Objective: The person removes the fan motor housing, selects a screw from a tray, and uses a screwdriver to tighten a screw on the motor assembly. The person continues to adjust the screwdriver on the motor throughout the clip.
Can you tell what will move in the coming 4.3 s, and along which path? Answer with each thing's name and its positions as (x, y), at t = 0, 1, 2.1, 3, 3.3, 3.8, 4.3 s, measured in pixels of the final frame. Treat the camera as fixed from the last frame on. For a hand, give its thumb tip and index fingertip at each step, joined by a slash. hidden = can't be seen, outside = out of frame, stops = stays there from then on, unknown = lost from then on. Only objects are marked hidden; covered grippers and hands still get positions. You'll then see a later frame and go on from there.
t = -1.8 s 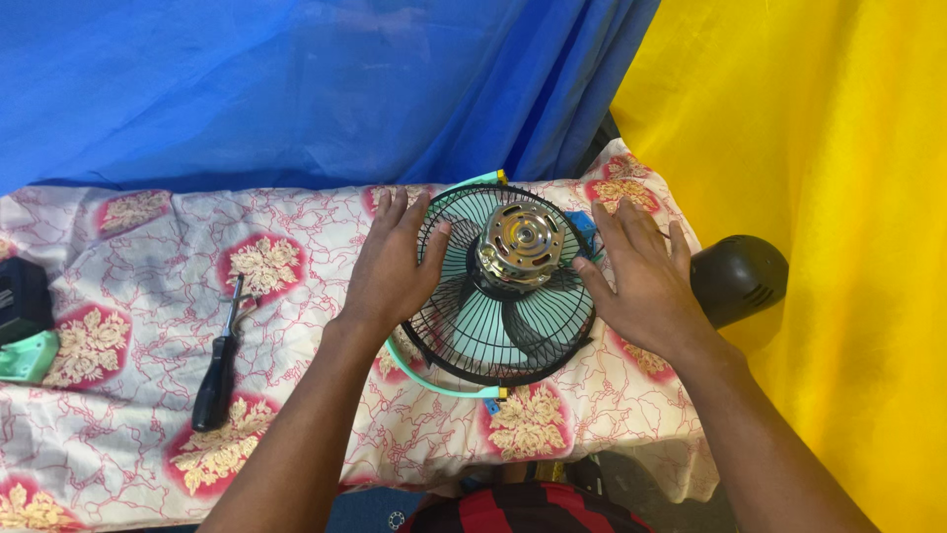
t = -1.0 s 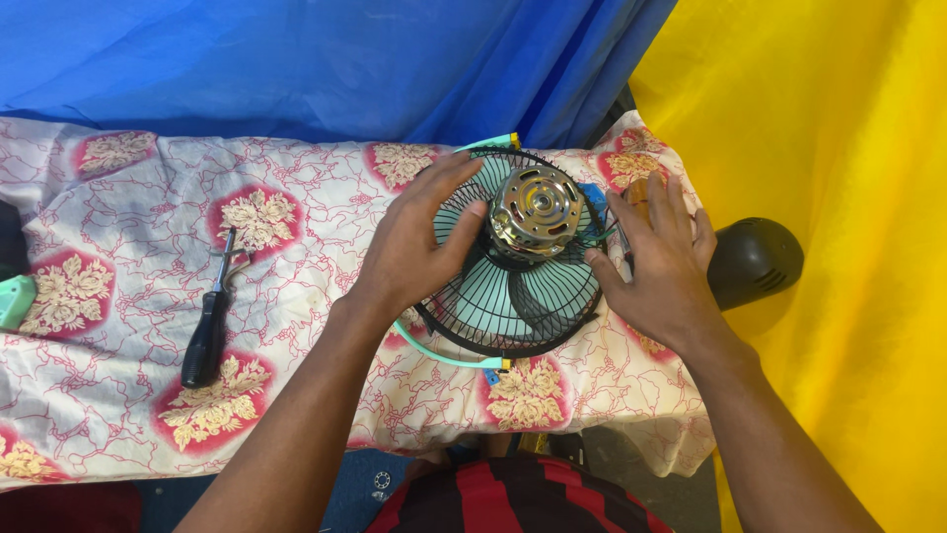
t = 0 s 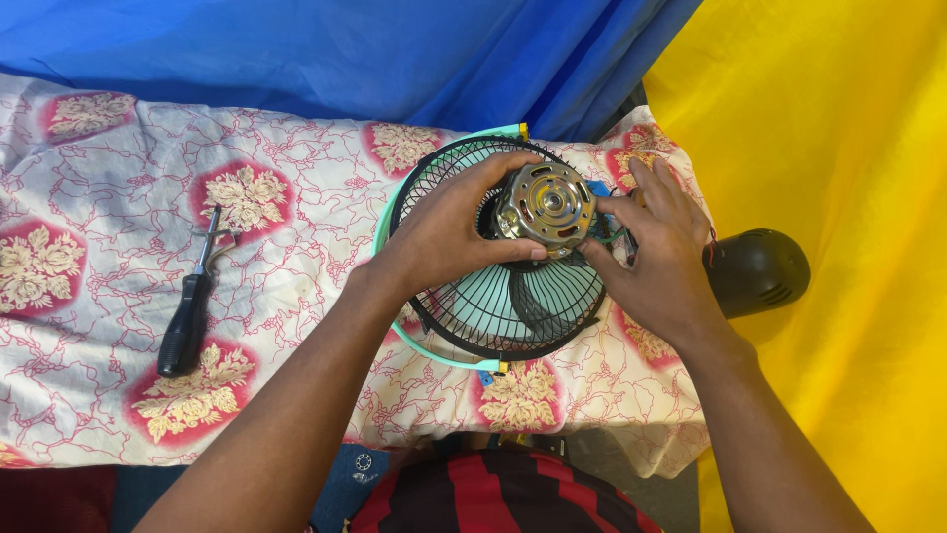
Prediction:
small teal fan with black cage and exposed motor: (505, 249) (502, 247) (496, 250) (505, 251) (507, 253) (516, 258) (526, 255)
left hand: (542, 263)/(533, 156) (537, 258)/(529, 150) (397, 222)/(387, 188) (413, 207)/(399, 182) (479, 212)/(472, 150) (560, 282)/(543, 153) (563, 268)/(548, 156)
right hand: (584, 251)/(597, 208) (552, 262)/(586, 184) (504, 252)/(550, 148) (523, 245)/(597, 168) (521, 244)/(591, 172) (597, 243)/(640, 181) (683, 262)/(694, 250)

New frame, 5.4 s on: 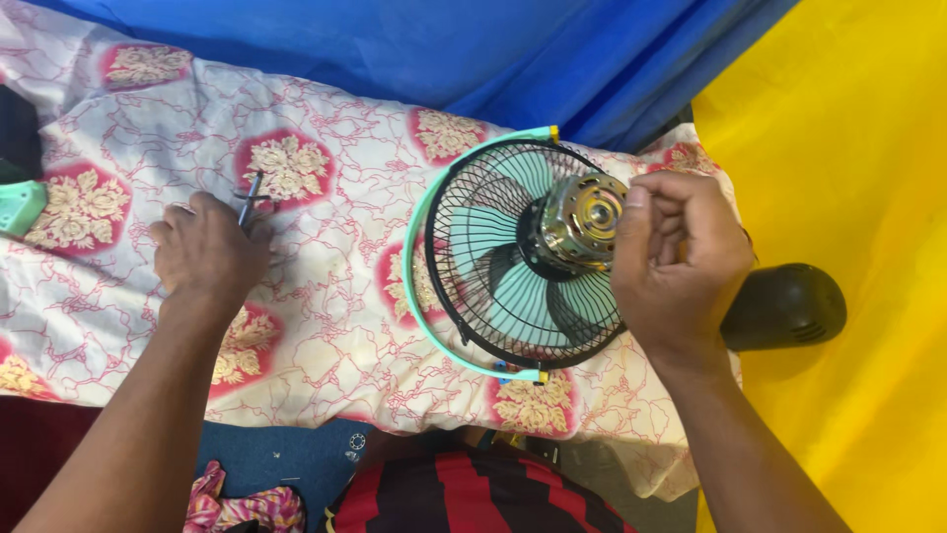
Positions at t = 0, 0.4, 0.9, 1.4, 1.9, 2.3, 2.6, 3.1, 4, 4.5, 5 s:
small metal bracket: (257, 203) (277, 206) (435, 149) (620, 199) (608, 215) (607, 216) (599, 193) (412, 120) (423, 121) (428, 123) (461, 133)
black plastic screw tray: (16, 136) (16, 136) (16, 136) (16, 136) (16, 136) (16, 136) (16, 136) (16, 136) (67, 104) (109, 208) (103, 221)
left hand: (263, 228)/(206, 209) (279, 217)/(248, 203) (437, 166)/(428, 157) (598, 221)/(590, 157) (589, 233)/(593, 191) (567, 255)/(564, 125) (479, 241)/(447, 98) (129, 160)/(55, 144) (197, 216)/(186, 185) (102, 302)/(129, 264) (127, 229)/(137, 216)
right hand: (637, 189)/(642, 191) (546, 198)/(549, 194) (620, 186)/(635, 180) (625, 210)/(633, 186) (746, 228)/(738, 217) (623, 224)/(659, 179) (584, 196)/(609, 168) (429, 142)/(458, 106) (445, 129)/(471, 103) (452, 129)/(473, 101) (483, 144)/(502, 115)

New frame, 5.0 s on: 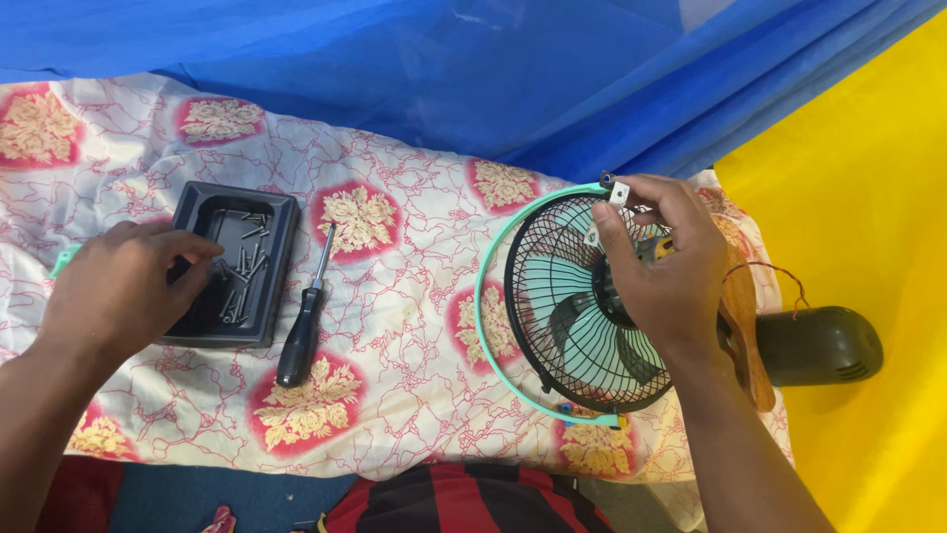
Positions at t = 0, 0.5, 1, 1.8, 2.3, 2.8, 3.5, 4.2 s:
small metal bracket: (608, 209) (671, 215) (740, 214) (716, 217) (713, 246) (682, 263) (674, 271) (681, 258)
small silver screw: hidden hidden hidden hidden hidden (668, 205) (744, 206) (725, 238)
left hand: (201, 267)/(209, 253) (210, 288)/(217, 256) (213, 290)/(207, 273) (219, 263)/(200, 248) (304, 208)/(274, 203) (676, 218)/(679, 196) (744, 214)/(743, 196) (684, 292)/(671, 213)
right hand: (601, 209)/(620, 185) (661, 216)/(686, 195) (738, 212)/(748, 209) (712, 220)/(725, 204) (709, 247)/(726, 228) (674, 268)/(694, 241) (738, 212)/(758, 188) (739, 236)/(748, 213)

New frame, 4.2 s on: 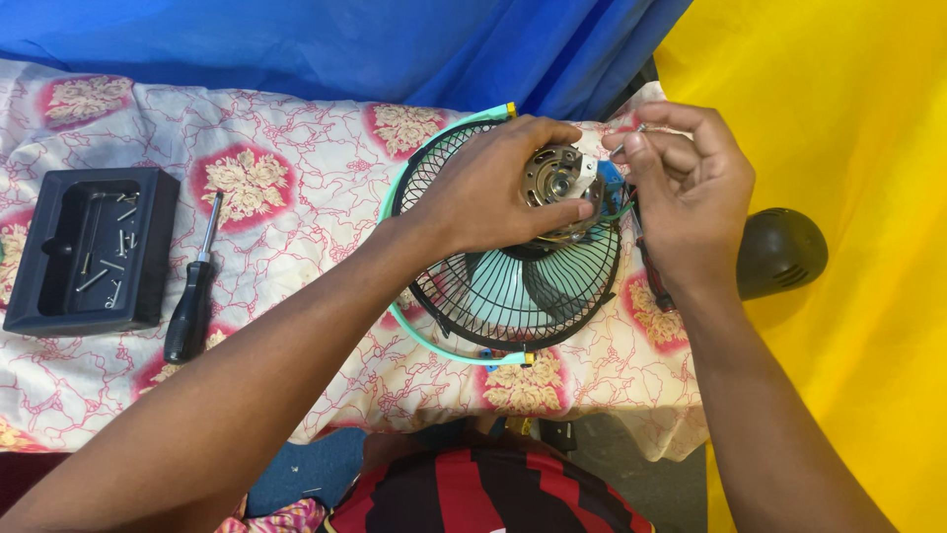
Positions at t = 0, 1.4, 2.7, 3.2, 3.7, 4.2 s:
small silver screw: (620, 147) (584, 140) (565, 141) stops
left hand: (587, 214)/(570, 129) (574, 204)/(563, 157) (567, 198)/(555, 150) (570, 196)/(556, 149) (570, 198)/(559, 150) (573, 193)/(554, 144)
right hand: (633, 140)/(641, 114) (592, 144)/(592, 127) (574, 138)/(577, 125) (583, 136)/(579, 120) (582, 144)/(575, 123) (576, 131)/(582, 121)

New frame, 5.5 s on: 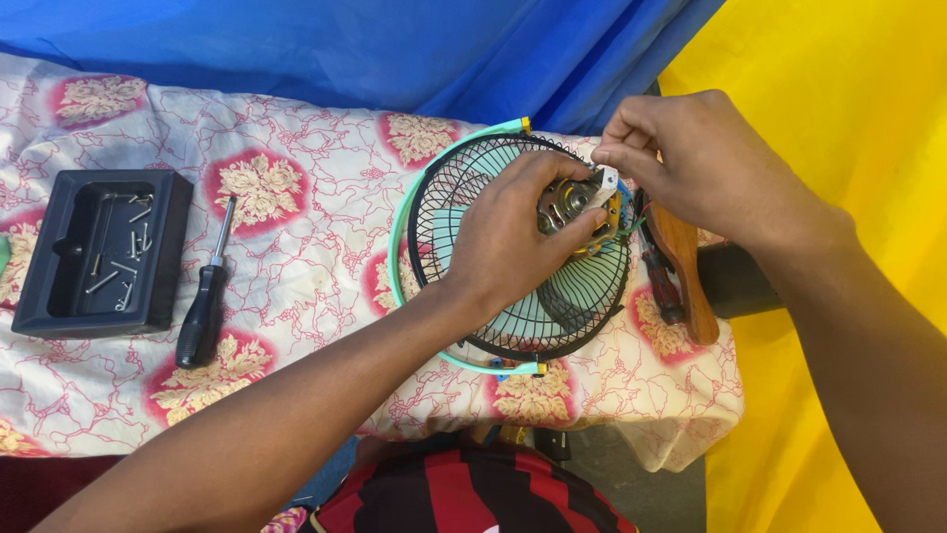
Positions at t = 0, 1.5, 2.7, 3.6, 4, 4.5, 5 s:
small metal bracket: (604, 188) (593, 190) (611, 198) (612, 186) (604, 223) (597, 215) (603, 208)
small silver screw: hidden hidden hidden (632, 181) (615, 188) (619, 182) (606, 170)
left hand: (600, 215)/(581, 175) (600, 217)/(579, 179) (585, 173)/(579, 165) (593, 176)/(597, 164) (597, 177)/(597, 169) (595, 175)/(598, 174) (590, 195)/(596, 173)
right hand: (599, 156)/(619, 146) (584, 147)/(605, 165) (580, 132)/(624, 196) (640, 195)/(645, 173) (619, 209)/(620, 194) (635, 173)/(635, 150) (619, 171)/(620, 158)

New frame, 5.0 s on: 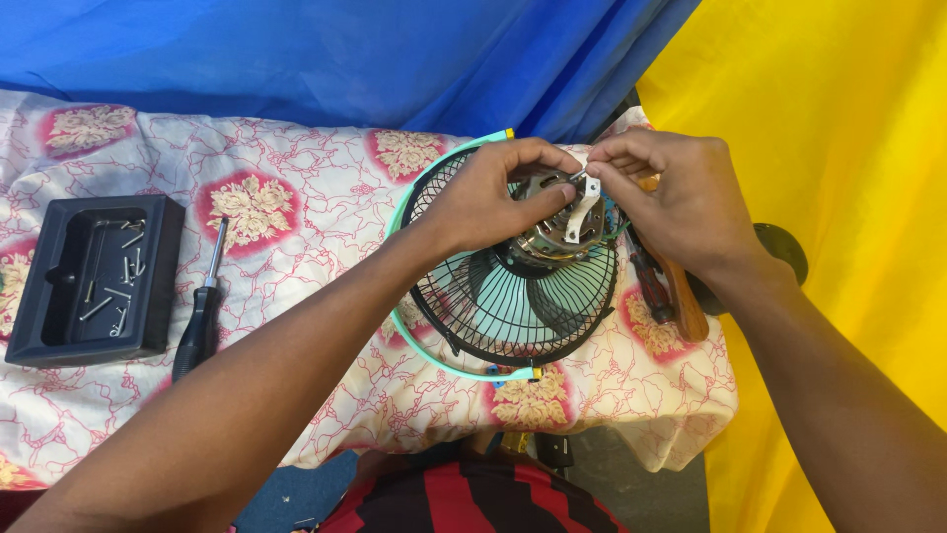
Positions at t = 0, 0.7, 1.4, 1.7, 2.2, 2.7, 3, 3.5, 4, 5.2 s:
small metal bracket: (583, 206) (587, 209) (579, 206) (589, 212) (585, 203) (586, 205) (583, 205) (570, 199) (584, 183) (573, 164)
black-handled screwdriver: (203, 306) (203, 306) (203, 306) (203, 306) (203, 306) (203, 306) (203, 306) (203, 306) (203, 306) (245, 276)
left hand: (569, 194)/(574, 173) (576, 201)/(573, 176) (574, 200)/(559, 183) (576, 195)/(565, 179) (570, 189)/(548, 154) (572, 200)/(556, 169) (594, 225)/(553, 173) (590, 207)/(564, 173) (598, 196)/(563, 197) (262, 277)/(227, 236)
right hand: (595, 169)/(595, 157) (588, 169)/(581, 152) (596, 174)/(594, 159) (596, 172)/(595, 155) (580, 163)/(590, 152) (569, 154)/(586, 164) (565, 157)/(575, 164) (596, 164)/(591, 151) (584, 154)/(592, 145) (563, 122)/(555, 102)

